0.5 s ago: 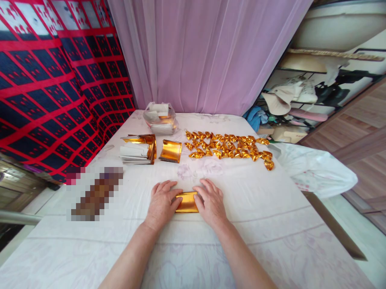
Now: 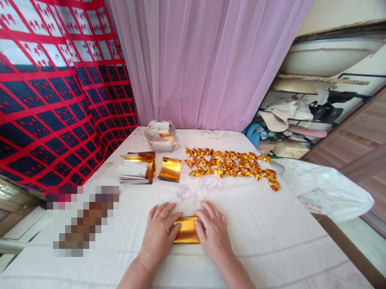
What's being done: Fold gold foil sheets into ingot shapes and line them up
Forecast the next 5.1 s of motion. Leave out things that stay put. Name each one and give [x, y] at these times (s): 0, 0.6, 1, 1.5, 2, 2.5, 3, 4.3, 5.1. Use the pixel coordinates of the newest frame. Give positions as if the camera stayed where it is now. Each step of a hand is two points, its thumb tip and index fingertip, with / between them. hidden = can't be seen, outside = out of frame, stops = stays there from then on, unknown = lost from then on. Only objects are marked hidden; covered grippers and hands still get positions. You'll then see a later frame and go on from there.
left hand: [176, 223]/[182, 214] [177, 221]/[184, 214] [181, 225]/[183, 221] [194, 256]/[195, 235] [195, 258]/[196, 237] [194, 257]/[193, 236] [191, 255]/[193, 235] stops
right hand: [200, 219]/[195, 215] [198, 218]/[192, 211] [198, 222]/[193, 221] [198, 226]/[193, 223] [203, 232]/[193, 227] [201, 235]/[194, 229] [200, 233]/[194, 227] [198, 233]/[192, 223] [197, 217]/[197, 217]

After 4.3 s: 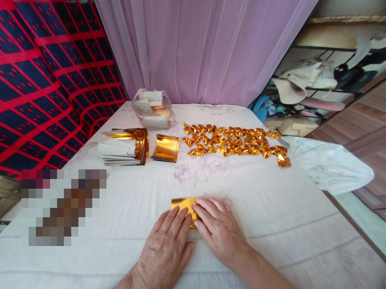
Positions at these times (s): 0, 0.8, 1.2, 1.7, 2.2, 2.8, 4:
left hand: [191, 239]/[192, 217] [190, 238]/[191, 217] [190, 238]/[191, 217] [175, 215]/[174, 202] [171, 207]/[164, 187] [171, 206]/[170, 210] [173, 206]/[171, 211]
right hand: [197, 217]/[191, 207] [196, 199]/[196, 199] [196, 201]/[194, 201] [199, 196]/[198, 200] [194, 205]/[194, 209] [194, 206]/[194, 211] [199, 202]/[197, 208]

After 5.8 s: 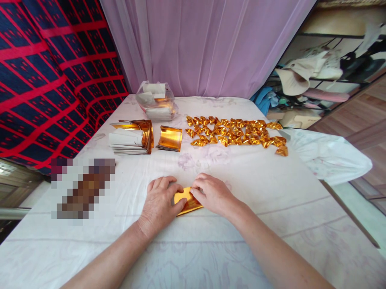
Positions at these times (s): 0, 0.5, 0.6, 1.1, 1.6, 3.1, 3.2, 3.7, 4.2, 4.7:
left hand: [181, 198]/[182, 193] [184, 200]/[183, 193] [184, 201]/[183, 192] [184, 202]/[182, 192] [188, 207]/[182, 192] [187, 206]/[182, 191] [187, 205]/[182, 191] [194, 206]/[183, 192] [183, 209]/[181, 190] [178, 213]/[181, 191]
right hand: [193, 190]/[195, 195] [193, 200]/[195, 197] [194, 201]/[195, 198] [197, 205]/[196, 198] [193, 209]/[195, 198] [198, 205]/[197, 207] stops

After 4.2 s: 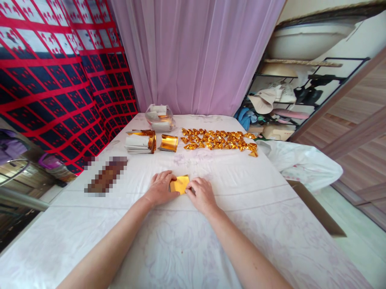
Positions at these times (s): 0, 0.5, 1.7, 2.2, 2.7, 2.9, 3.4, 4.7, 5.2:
left hand: [177, 193]/[176, 180] [173, 196]/[176, 181] [180, 192]/[175, 180] [171, 197]/[176, 181] [167, 196]/[176, 182] [175, 192]/[175, 182] [175, 195]/[175, 183] [176, 194]/[179, 194] [178, 194]/[179, 194]

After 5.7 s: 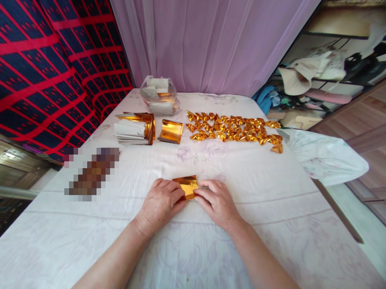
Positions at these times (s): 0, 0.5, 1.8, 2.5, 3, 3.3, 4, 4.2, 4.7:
left hand: [185, 201]/[183, 196] [182, 195]/[181, 196] [178, 189]/[175, 194] [178, 190]/[174, 194] [178, 190]/[174, 195] [178, 190]/[174, 194] [178, 190]/[181, 190] [178, 190]/[180, 190] [182, 188]/[180, 190]
right hand: [198, 196]/[194, 192] [200, 192]/[199, 194] [198, 187]/[200, 192] [198, 188]/[200, 192] [198, 188]/[200, 193] [198, 189]/[200, 193] [198, 189]/[196, 189] [198, 189]/[196, 189] [192, 190]/[195, 190]

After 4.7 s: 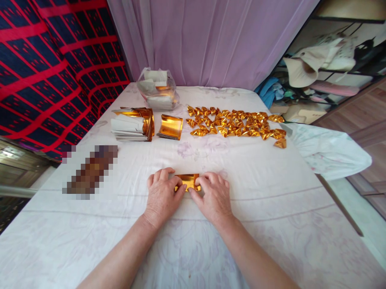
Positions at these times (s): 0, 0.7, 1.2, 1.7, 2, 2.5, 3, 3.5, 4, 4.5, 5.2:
left hand: [183, 185]/[181, 187] [189, 186]/[181, 188] [176, 188]/[175, 187] [177, 187]/[176, 188] [176, 188]/[175, 188] [183, 189]/[176, 188] [175, 189]/[175, 188] [174, 188]/[173, 177] [173, 188]/[174, 179] [174, 188]/[176, 182] [174, 189]/[175, 187]
right hand: [192, 187]/[196, 186] [199, 187]/[197, 186] [201, 187]/[197, 186] [186, 190]/[196, 185] [199, 188]/[196, 186] [192, 184]/[197, 186] [201, 183]/[197, 181] [201, 183]/[201, 171] [202, 183]/[200, 182] [201, 185]/[200, 189] [202, 190]/[198, 181]

